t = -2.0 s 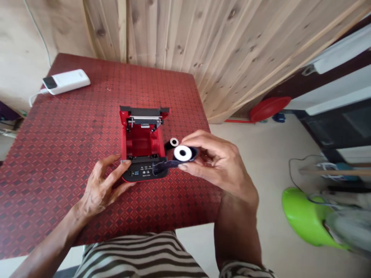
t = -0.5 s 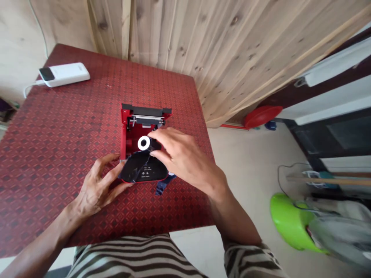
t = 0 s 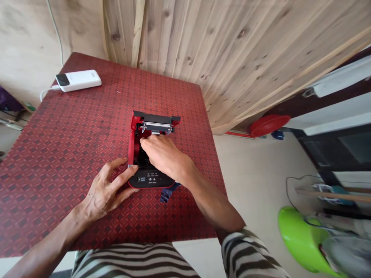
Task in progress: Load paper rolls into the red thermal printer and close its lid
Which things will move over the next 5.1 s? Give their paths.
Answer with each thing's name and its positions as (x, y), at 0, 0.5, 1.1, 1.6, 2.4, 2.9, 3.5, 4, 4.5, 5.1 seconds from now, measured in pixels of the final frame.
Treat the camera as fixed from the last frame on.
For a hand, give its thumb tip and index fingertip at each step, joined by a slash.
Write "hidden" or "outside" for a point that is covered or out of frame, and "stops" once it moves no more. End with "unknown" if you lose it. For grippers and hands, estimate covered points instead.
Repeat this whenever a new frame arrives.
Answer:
black paper roll with white end: (143, 150) (149, 146) (156, 151) hidden hidden hidden hidden hidden (151, 149) (144, 148)
black and red thermal printer lid: (156, 121) (156, 121) (161, 131) (156, 143) (157, 120) stops
left hand: (132, 184)/(136, 167) (133, 186)/(135, 166) (153, 146)/(154, 113) (153, 189)/(153, 159) (137, 187)/(134, 164) (134, 185)/(136, 167) (132, 184)/(133, 167) (133, 183)/(132, 165) (132, 183)/(131, 166) (131, 183)/(134, 167)
right hand: (151, 146)/(144, 152) (150, 169)/(141, 160) (162, 169)/(152, 169) (160, 173)/(154, 169) (174, 147)/(170, 148) (171, 155)/(165, 154) (173, 154)/(165, 153) (172, 152)/(167, 152) (167, 155)/(159, 154) (148, 143)/(140, 139)

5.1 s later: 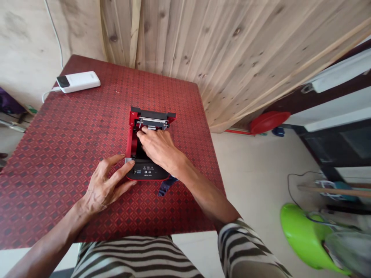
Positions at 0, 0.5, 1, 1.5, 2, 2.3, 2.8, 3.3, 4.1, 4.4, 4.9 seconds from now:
black paper roll with white end: (142, 145) (155, 145) (176, 143) stops
dark blue-black paper roll with white end: (176, 174) (176, 174) (176, 174) (175, 172) (146, 147) (143, 144) (142, 150) (144, 146) (152, 147) hidden hidden
black and red thermal printer lid: (152, 117) (152, 117) (152, 117) (152, 117) (152, 117) (152, 117) (152, 117) (152, 117) (155, 119) (153, 137) (152, 140)
left hand: (130, 178)/(132, 162) (129, 178)/(130, 162) (132, 176)/(134, 161) (132, 177)/(135, 161) (132, 178)/(132, 162) (131, 179)/(132, 161) (131, 179)/(133, 162) (130, 178)/(132, 162) (148, 129)/(143, 100) (145, 179)/(147, 149) (146, 182)/(148, 153)
right hand: (146, 140)/(139, 137) (156, 149)/(152, 141) (168, 147)/(173, 140) (173, 179)/(172, 167) (152, 149)/(146, 147) (151, 145)/(146, 148) (148, 145)/(144, 149) (143, 163)/(140, 159) (154, 160)/(142, 164) (153, 169)/(145, 164) (182, 160)/(177, 156)

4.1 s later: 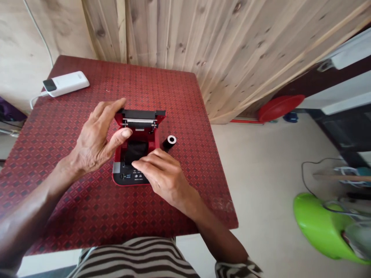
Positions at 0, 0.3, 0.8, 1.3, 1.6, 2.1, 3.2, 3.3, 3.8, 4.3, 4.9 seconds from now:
black paper roll with white end: (169, 143) (169, 143) (169, 143) (169, 143) (169, 143) (169, 143) (169, 143) (169, 143) (169, 143) (170, 142) (133, 147)
dark blue-black paper roll with white end: (137, 150) hidden hidden hidden hidden hidden (134, 147) (138, 152) (168, 183) stops
black and red thermal printer lid: (140, 118) (139, 139) (139, 142) (138, 117) stops
left hand: (129, 132)/(124, 99) (133, 185)/(133, 152) (137, 186)/(136, 156) (123, 187)/(115, 172) (125, 184)/(119, 168) (125, 182)/(118, 165) (122, 182)/(117, 166) (122, 181)/(118, 166) (122, 179)/(118, 165) (125, 181)/(119, 165) (123, 183)/(118, 165)
right hand: (141, 164)/(130, 168) (141, 173)/(133, 169) (173, 162)/(166, 158) (167, 170)/(168, 180) (167, 170)/(168, 179) (172, 169)/(173, 180) (135, 149)/(134, 146) (138, 155)/(135, 150) (164, 188)/(165, 179) (171, 150)/(172, 136) (142, 148)/(137, 148)

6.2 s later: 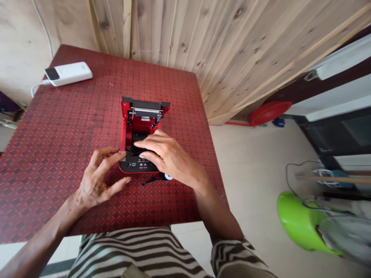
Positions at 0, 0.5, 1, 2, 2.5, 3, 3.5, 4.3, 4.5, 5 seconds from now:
black paper roll with white end: (140, 141) (142, 140) hidden hidden hidden hidden (141, 139) (138, 137) (143, 137) (171, 131)
black and red thermal printer lid: (146, 108) (147, 114) (144, 130) (145, 107) stops
left hand: (127, 176)/(124, 155) (140, 131)/(135, 94) (141, 171)/(142, 141) (126, 173)/(124, 155) (126, 171)/(124, 153) (127, 170)/(125, 153) (128, 172)/(123, 153) (126, 172)/(127, 156) (125, 172)/(126, 156) (127, 169)/(128, 153)
right hand: (140, 154)/(133, 147) (148, 153)/(139, 153) (166, 150)/(164, 136) (175, 142)/(172, 140) (175, 142)/(172, 140) (175, 142)/(172, 141) (177, 141)/(172, 141) (139, 140)/(137, 136) (144, 141)/(141, 136) (166, 135)/(169, 130)

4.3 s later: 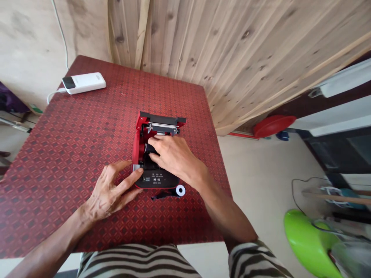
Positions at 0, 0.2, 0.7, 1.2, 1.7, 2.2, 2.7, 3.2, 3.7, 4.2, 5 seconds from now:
black paper roll with white end: (150, 149) (158, 152) (183, 145) (178, 147) stops
dark blue-black paper roll with white end: (180, 191) (180, 191) (180, 191) (180, 191) (196, 183) (149, 152) (148, 154) (154, 154) (158, 154) hidden hidden
black and red thermal printer lid: (162, 123) (162, 123) (162, 123) (162, 123) (162, 123) (162, 123) (162, 123) (162, 123) (162, 123) (159, 144) (164, 122)
left hand: (136, 186)/(141, 170) (134, 185)/(140, 171) (137, 183)/(142, 168) (136, 181)/(143, 169) (138, 184)/(142, 168) (136, 186)/(141, 169) (135, 186)/(140, 169) (138, 185)/(141, 168) (153, 149)/(145, 105) (154, 192)/(158, 160) (134, 188)/(127, 166)
right hand: (150, 152)/(148, 148) (158, 156)/(155, 150) (177, 148)/(180, 143) (190, 164)/(189, 155) (185, 189)/(185, 173) (153, 151)/(148, 154) (153, 151)/(146, 153) (155, 167)/(148, 165) (162, 168)/(152, 168) (165, 178)/(155, 174) (182, 163)/(178, 163)

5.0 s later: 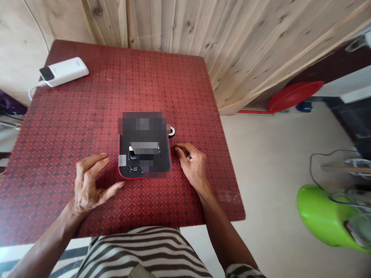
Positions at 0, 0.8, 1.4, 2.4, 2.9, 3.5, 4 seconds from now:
black paper roll with white end: (171, 132) (171, 132) (171, 132) (171, 132) (171, 132) (173, 129) (137, 140)
dark blue-black paper roll with white end: hidden hidden (141, 141) (167, 146) (175, 159) (175, 159) hidden
left hand: (123, 179)/(107, 158) (130, 176)/(123, 157) (128, 176)/(122, 158) (127, 175)/(124, 158) (130, 173)/(126, 158) (129, 173)/(125, 157) (129, 177)/(124, 159)
right hand: (177, 148)/(173, 149) (177, 148)/(174, 149) (175, 149)/(169, 147) (164, 155)/(162, 142) (173, 167)/(171, 157) (167, 135)/(167, 128) (147, 142)/(140, 139)

